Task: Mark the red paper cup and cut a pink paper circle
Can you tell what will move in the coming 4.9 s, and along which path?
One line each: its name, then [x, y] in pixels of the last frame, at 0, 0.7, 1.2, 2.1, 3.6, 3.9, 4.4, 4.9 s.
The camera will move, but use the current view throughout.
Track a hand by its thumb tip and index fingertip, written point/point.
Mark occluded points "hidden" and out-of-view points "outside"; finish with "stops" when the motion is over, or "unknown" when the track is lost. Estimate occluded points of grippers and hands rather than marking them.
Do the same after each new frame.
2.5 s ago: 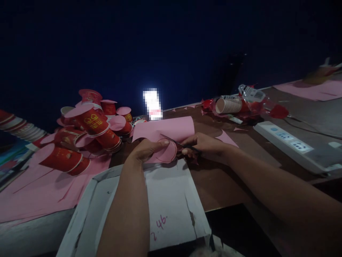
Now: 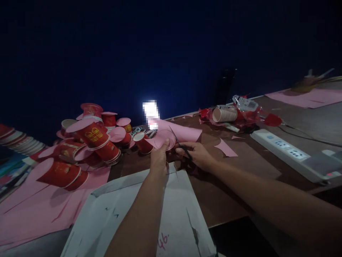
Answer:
right hand: [177, 151]/[174, 148] [178, 150]/[176, 149] [179, 149]/[179, 152] [179, 150]/[176, 151] [181, 149]/[180, 154] stops

